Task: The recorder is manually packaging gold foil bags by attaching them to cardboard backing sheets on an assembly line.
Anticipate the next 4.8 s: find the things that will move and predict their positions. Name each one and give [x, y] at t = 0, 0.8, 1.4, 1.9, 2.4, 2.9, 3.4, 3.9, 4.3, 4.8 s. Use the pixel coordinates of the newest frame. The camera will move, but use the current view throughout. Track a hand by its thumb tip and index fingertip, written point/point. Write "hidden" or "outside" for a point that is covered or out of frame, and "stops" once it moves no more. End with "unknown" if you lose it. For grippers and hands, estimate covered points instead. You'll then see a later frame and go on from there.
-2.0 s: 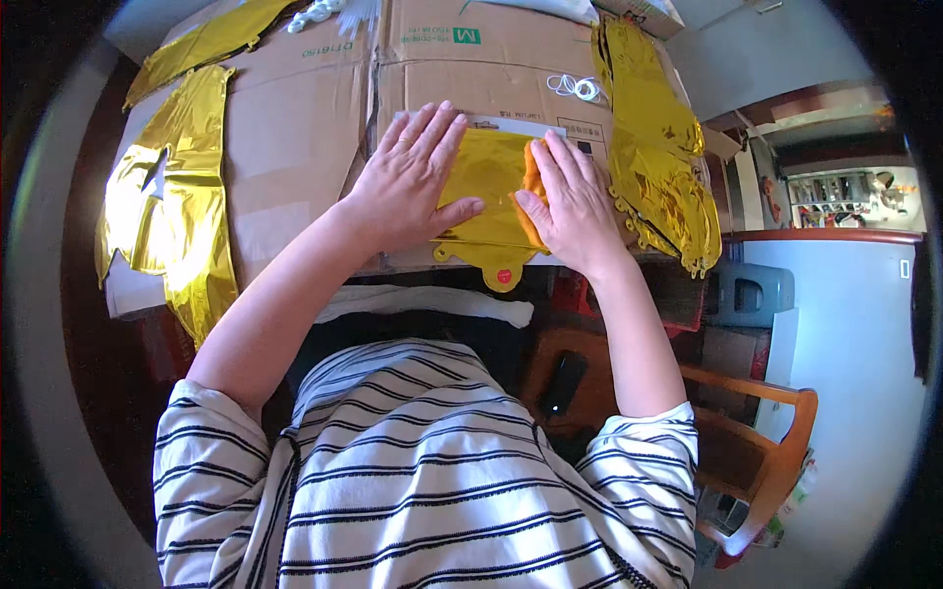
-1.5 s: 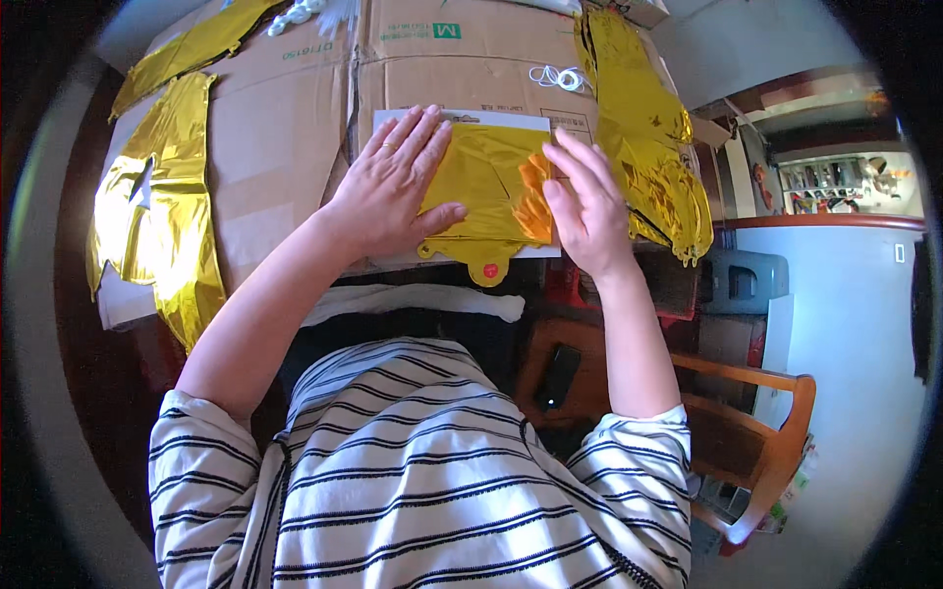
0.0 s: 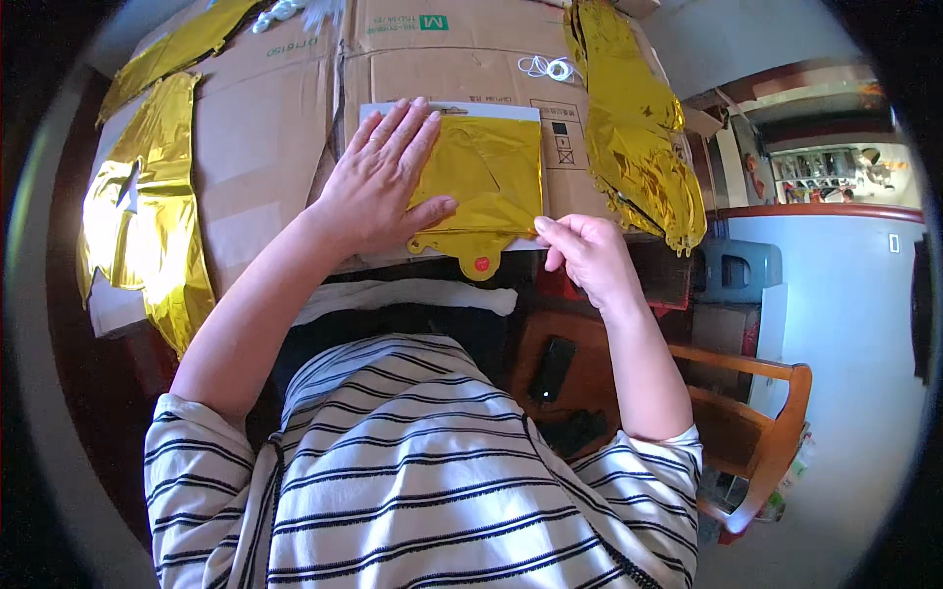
left hand: [448, 198]/[429, 115] [450, 189]/[448, 121] [513, 200]/[536, 147] [513, 200]/[536, 143] [513, 203]/[534, 143] [479, 195]/[470, 113] [509, 195]/[494, 115] stops
right hand: [538, 223]/[542, 242] [538, 223]/[538, 235] [536, 223]/[538, 236] [537, 222]/[540, 231] [537, 224]/[548, 215] [535, 225]/[543, 189] [534, 229]/[542, 193] [549, 128]/[543, 114] [536, 126]/[531, 119] [538, 128]/[532, 124]

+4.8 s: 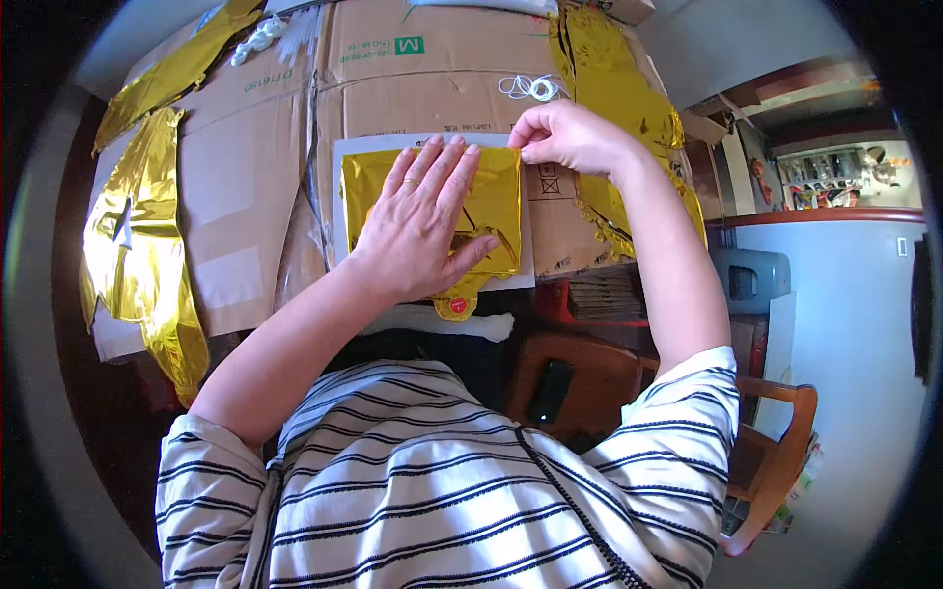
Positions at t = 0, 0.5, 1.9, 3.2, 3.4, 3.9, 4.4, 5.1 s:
right hand: [522, 155]/[516, 150] [518, 155]/[518, 152] [516, 149]/[524, 142] [512, 189]/[514, 167] [518, 192]/[520, 168] [510, 192]/[512, 158] [480, 202]/[497, 137] [453, 236]/[485, 150]

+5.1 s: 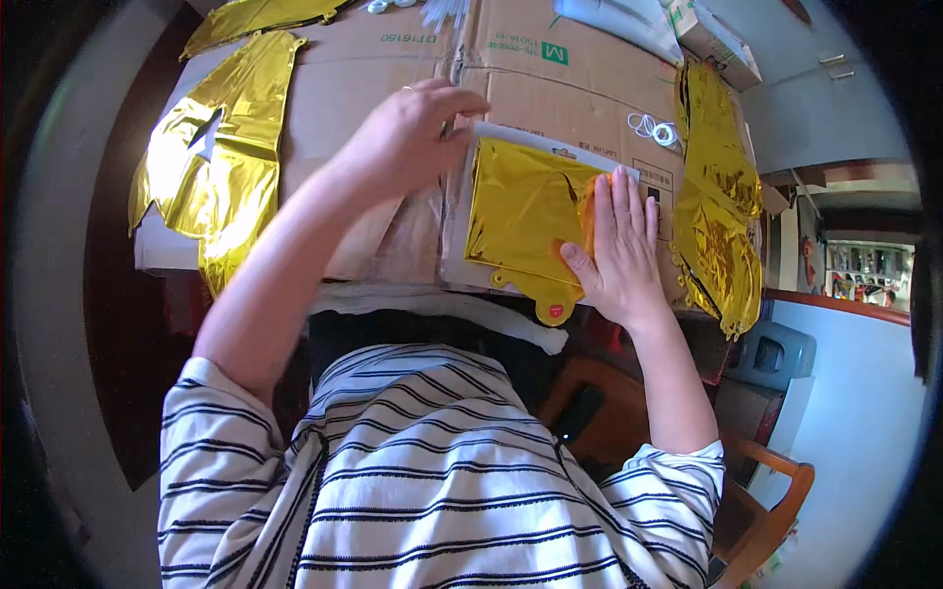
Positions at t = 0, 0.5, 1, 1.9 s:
left hand: [462, 131]/[477, 105] [481, 151]/[476, 136] [485, 150]/[483, 137] [484, 141]/[472, 136]

